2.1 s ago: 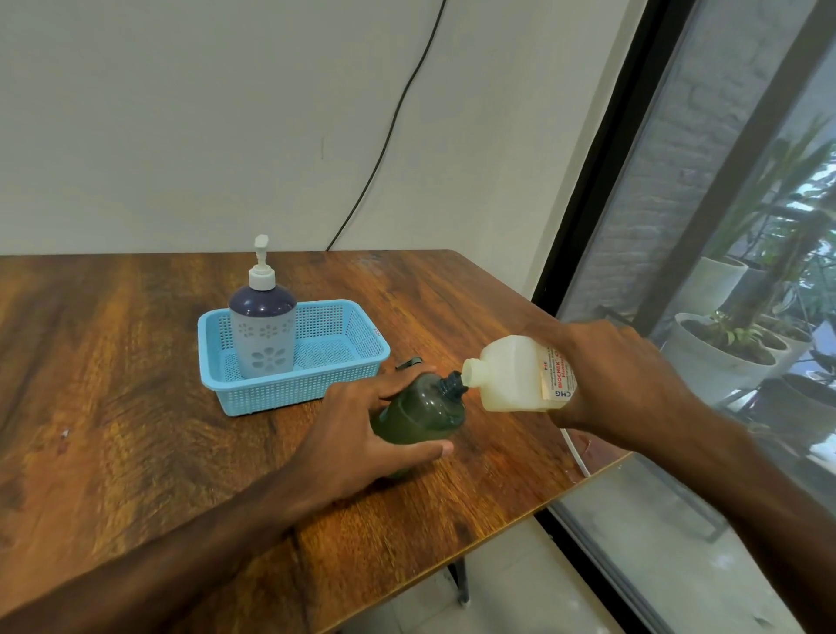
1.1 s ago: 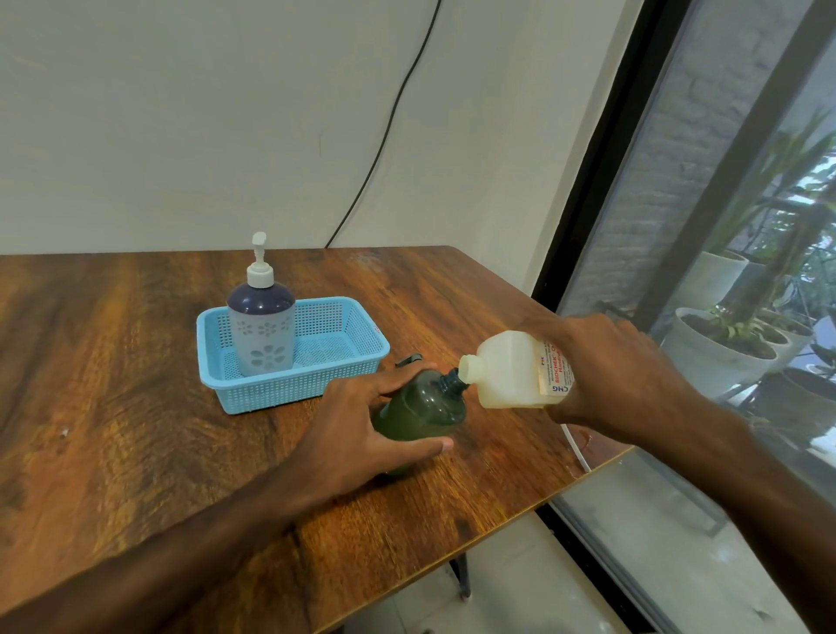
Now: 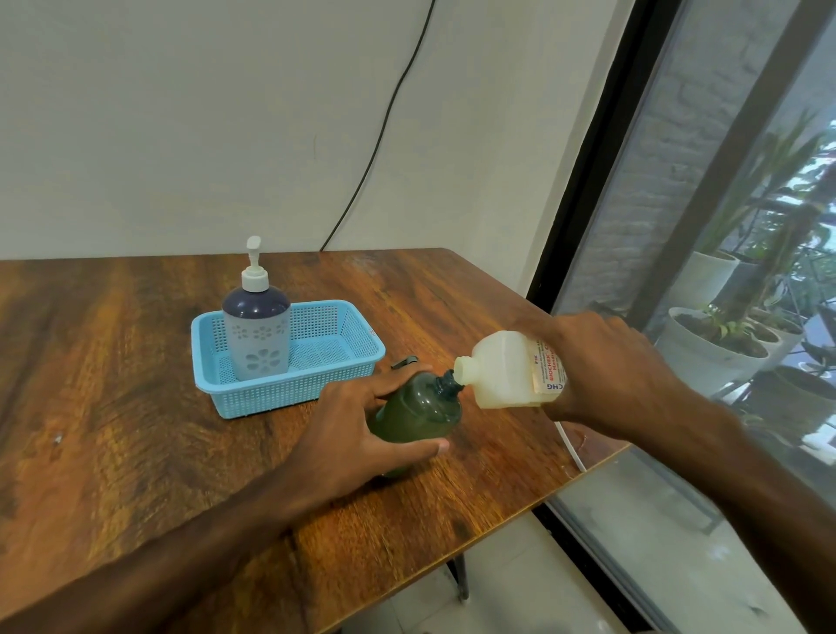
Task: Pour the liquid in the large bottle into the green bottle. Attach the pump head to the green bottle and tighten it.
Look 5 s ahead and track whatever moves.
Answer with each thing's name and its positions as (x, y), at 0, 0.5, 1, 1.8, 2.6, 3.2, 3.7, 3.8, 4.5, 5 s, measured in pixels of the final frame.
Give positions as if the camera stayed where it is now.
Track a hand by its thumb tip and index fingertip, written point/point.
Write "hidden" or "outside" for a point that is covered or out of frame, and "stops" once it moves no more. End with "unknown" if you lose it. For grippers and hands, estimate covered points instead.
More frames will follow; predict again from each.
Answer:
dark green bottle: (415, 410) (416, 412) (415, 413) (395, 400) (391, 397) (381, 397) (387, 400) (393, 402) stops
large translucent white bottle: (517, 370) (518, 370) (517, 369) (487, 380) (501, 359) stops
green pump head with yellow tube: (405, 362) (405, 362) (405, 362) (405, 362) (405, 362) (417, 375) (437, 307) (444, 270) (414, 276) (408, 345)
left hand: (446, 446)/(432, 361) (447, 445)/(431, 356) (446, 445)/(431, 358) (428, 425)/(397, 352) (425, 421)/(392, 354) (417, 420)/(380, 350) (421, 426)/(383, 352) (426, 432)/(391, 356) (429, 431)/(395, 357) (418, 428)/(392, 359)
right hand: (529, 397)/(502, 325) (528, 399)/(502, 322) (524, 396)/(500, 320) (469, 396)/(496, 340) (514, 376)/(541, 349) (409, 384)/(407, 377) (429, 322)/(448, 268) (436, 285)/(449, 236) (415, 289)/(425, 245) (403, 367)/(412, 326)

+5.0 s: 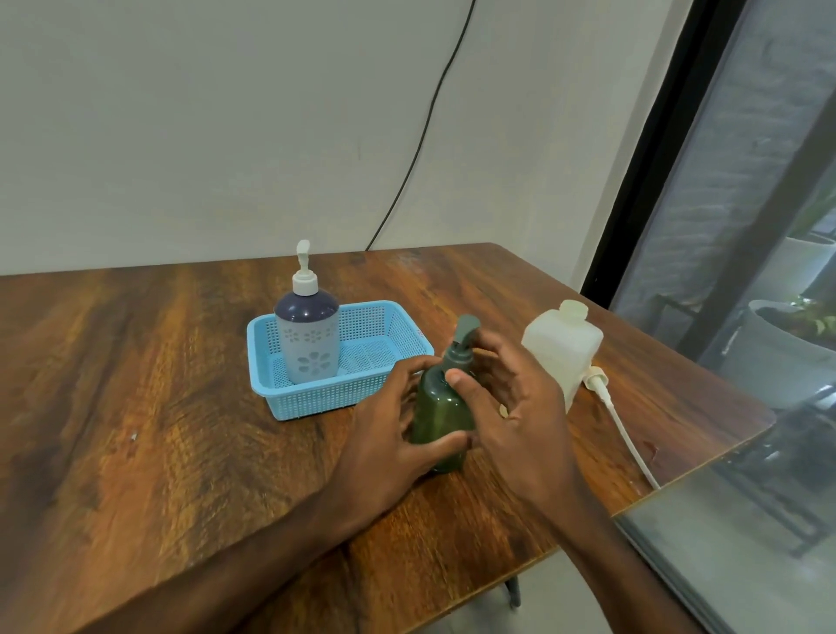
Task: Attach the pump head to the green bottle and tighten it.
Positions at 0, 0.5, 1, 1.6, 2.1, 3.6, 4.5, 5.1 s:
dark green bottle: (440, 414) (449, 416) (453, 419) (463, 421) (462, 418) (463, 421) (459, 421) (451, 409)
green pump head with yellow tube: (460, 350) (465, 351) (472, 352) (483, 350) (481, 348) (477, 353) (473, 351) (458, 348)
left hand: (470, 436)/(441, 363) (465, 429)/(440, 355) (500, 370)/(463, 343) (482, 377)/(499, 336) (479, 377)/(466, 330) (471, 372)/(484, 330) (478, 374)/(485, 347) (397, 284)/(403, 272)
right hand: (454, 373)/(463, 330) (444, 387)/(465, 340) (455, 405)/(458, 363) (463, 399)/(471, 355) (454, 399)/(465, 354) (455, 402)/(477, 347) (455, 408)/(466, 354) (428, 415)/(450, 346)

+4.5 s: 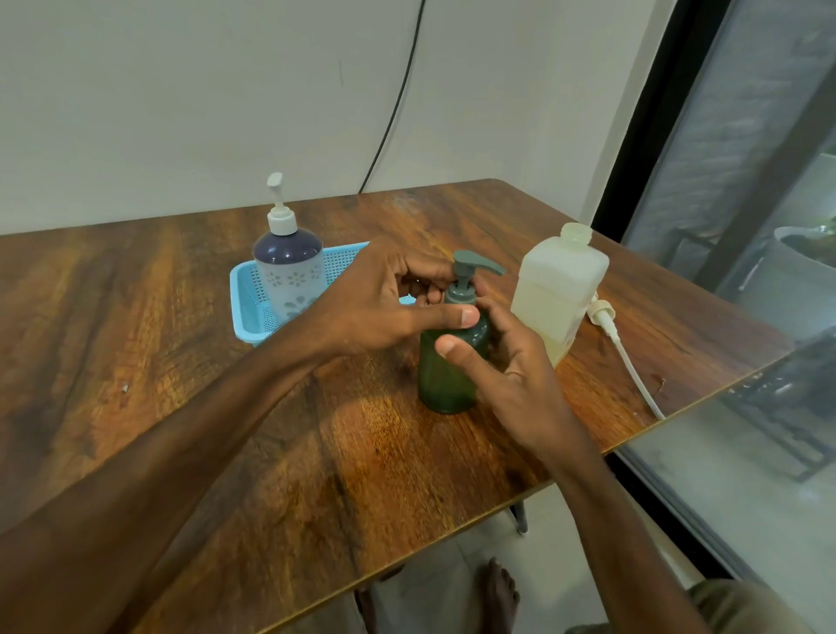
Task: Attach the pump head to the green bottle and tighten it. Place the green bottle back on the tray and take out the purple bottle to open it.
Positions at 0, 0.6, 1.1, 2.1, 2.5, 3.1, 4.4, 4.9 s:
dark green bottle: (452, 361) (441, 347) (380, 222) (374, 272) stops
green pump head with yellow tube: (462, 285) (448, 283) (391, 149) (373, 216) stops
purple and white floral bottle: (291, 273) (291, 273) (291, 273) (289, 276) (298, 223) (445, 347) (462, 360) (456, 360)
white pump head with straight tube: (281, 213) (281, 213) (281, 213) (288, 209) (290, 146) (448, 251) (457, 281) (462, 286)
left hand: (469, 309)/(477, 281) (375, 214)/(381, 201) (303, 150)/(295, 160) (305, 221)/(284, 204) (311, 158)/(284, 140) (469, 272)/(449, 245) (513, 282)/(476, 297) (454, 315)/(460, 284)
right hand: (446, 346)/(459, 291) (414, 353)/(440, 282) (345, 218)/(389, 170) (396, 277)/(412, 249) (416, 288)/(419, 272) (430, 360)/(447, 285) (416, 369)/(457, 288) (414, 369)/(455, 297)

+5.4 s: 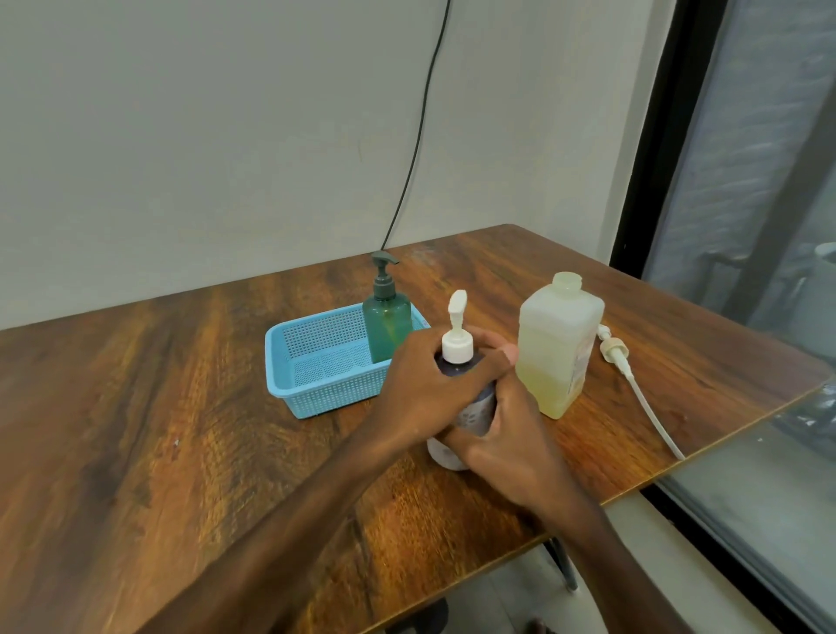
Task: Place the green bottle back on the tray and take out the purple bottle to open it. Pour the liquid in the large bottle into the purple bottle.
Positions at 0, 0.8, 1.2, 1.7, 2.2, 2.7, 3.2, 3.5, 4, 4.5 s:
large translucent white bottle: (558, 345) (558, 345) (558, 345) (558, 345) (558, 345) (558, 345) (558, 345) (558, 345) (552, 348) (562, 372)
purple and white floral bottle: (464, 409) (447, 407) (448, 407) (450, 406) (447, 407) (414, 404) (414, 404) (429, 410) (439, 411) (454, 418)
white pump head with straight tube: (457, 339) (442, 336) (467, 260) (453, 309) (518, 116) (467, 369) (464, 370) (474, 391) stops
left hand: (508, 352)/(498, 342) (486, 422)/(459, 346) (487, 424)/(457, 356) (487, 424)/(455, 350) (487, 427)/(457, 356) (453, 419)/(422, 345) (454, 418)/(421, 347) (473, 430)/(436, 357) (480, 436)/(446, 357) (488, 451)/(449, 365)
right hand: (427, 420)/(455, 341) (436, 358)/(440, 319) (461, 279)/(461, 245) (443, 327)/(444, 300) (514, 121)/(504, 101) (455, 374)/(465, 363) (462, 376)/(469, 366) (541, 388)/(565, 370) (529, 372)/(582, 328) (558, 425)/(592, 343)

